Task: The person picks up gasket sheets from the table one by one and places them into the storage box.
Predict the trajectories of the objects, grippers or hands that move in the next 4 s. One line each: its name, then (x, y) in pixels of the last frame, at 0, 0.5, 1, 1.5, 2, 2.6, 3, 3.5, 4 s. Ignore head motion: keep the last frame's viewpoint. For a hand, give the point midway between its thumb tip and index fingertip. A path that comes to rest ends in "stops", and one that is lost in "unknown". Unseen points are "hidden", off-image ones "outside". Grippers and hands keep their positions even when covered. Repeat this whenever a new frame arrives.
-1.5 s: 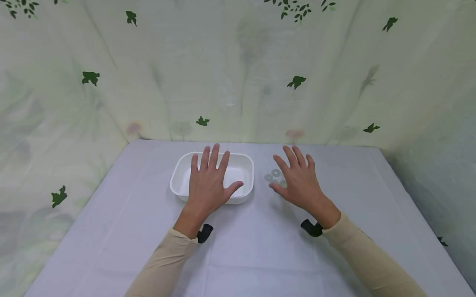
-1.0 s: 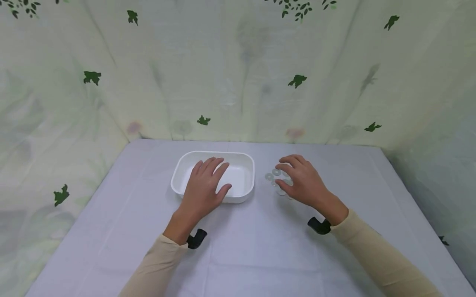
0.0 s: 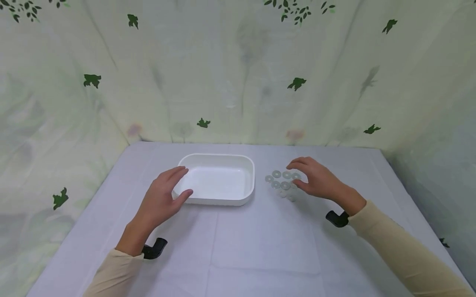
gray metal ring gasket: (295, 175) (295, 175) (295, 175) (295, 175) (298, 176) (298, 176) (298, 176) (295, 169) (280, 157)
left hand: (182, 181) (167, 182) (171, 183) stops
right hand: (283, 176) (291, 170) (292, 169) (293, 172) (292, 176) (290, 176) (290, 176) (288, 169) (271, 159)

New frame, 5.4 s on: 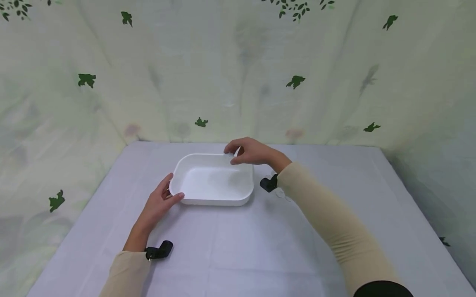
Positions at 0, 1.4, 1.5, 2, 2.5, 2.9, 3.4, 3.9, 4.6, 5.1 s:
gray metal ring gasket: (230, 157) (213, 168) (213, 169) (213, 167) (209, 169) (210, 169) (212, 169) (214, 188) stops
right hand: (221, 158) (206, 171) (207, 171) (207, 168) (203, 170) (204, 171) (205, 171) (206, 167) (279, 175) (281, 178)

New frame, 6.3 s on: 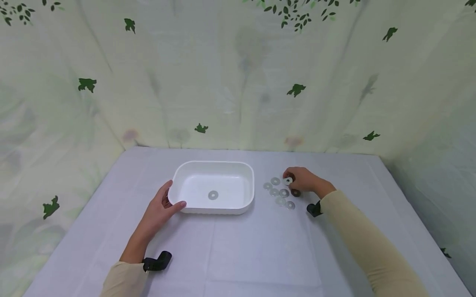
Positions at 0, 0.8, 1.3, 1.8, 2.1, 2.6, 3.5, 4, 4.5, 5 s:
gray metal ring gasket: (288, 181) (262, 154) (237, 154) (224, 163) (222, 164) (221, 167) (222, 194) stops
right hand: (279, 183) (254, 156) (229, 156) (216, 165) (214, 166) (213, 169) (217, 164) (235, 169) (256, 169) (278, 173)

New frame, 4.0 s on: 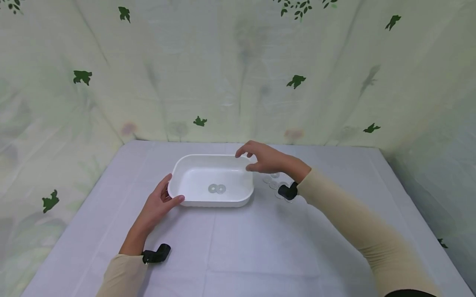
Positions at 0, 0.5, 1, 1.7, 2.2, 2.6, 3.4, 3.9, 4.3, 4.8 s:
gray metal ring gasket: (295, 186) (295, 186) (295, 186) (295, 185) (296, 185) (296, 185) (296, 184) (295, 185) (295, 178) (287, 165)
right hand: (234, 163) (255, 163) (278, 167) (289, 186) (289, 186) (290, 186) (288, 185) (287, 185) (286, 177) (277, 166)

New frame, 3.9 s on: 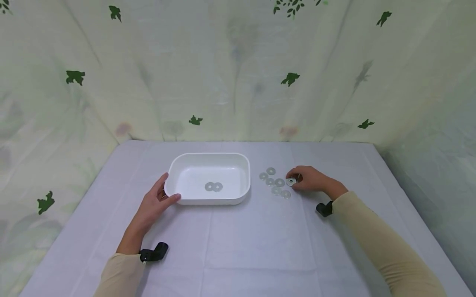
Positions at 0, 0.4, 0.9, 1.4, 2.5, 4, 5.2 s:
gray metal ring gasket: (291, 181) (290, 175) (282, 163) (262, 157) (223, 156) (220, 173) (220, 173)
right hand: (283, 182) (282, 174) (273, 164) (253, 159) (214, 158) (241, 153) (263, 168)

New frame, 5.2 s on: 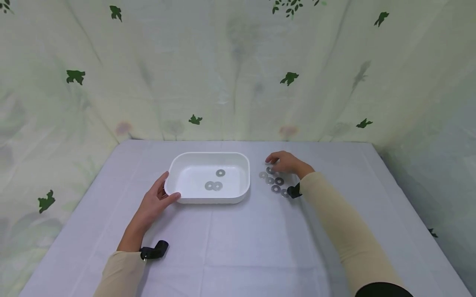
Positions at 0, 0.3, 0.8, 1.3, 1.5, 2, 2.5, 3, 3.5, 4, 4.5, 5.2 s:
gray metal ring gasket: (271, 170) (271, 170) (272, 169) (272, 169) (272, 169) (271, 167) (268, 159) (259, 154) (242, 154) (226, 151) (217, 155) (199, 159)
right hand: (262, 167) (262, 170) (264, 170) (265, 170) (265, 170) (264, 169) (261, 160) (252, 156) (235, 155) (219, 153) (210, 156) (192, 161)

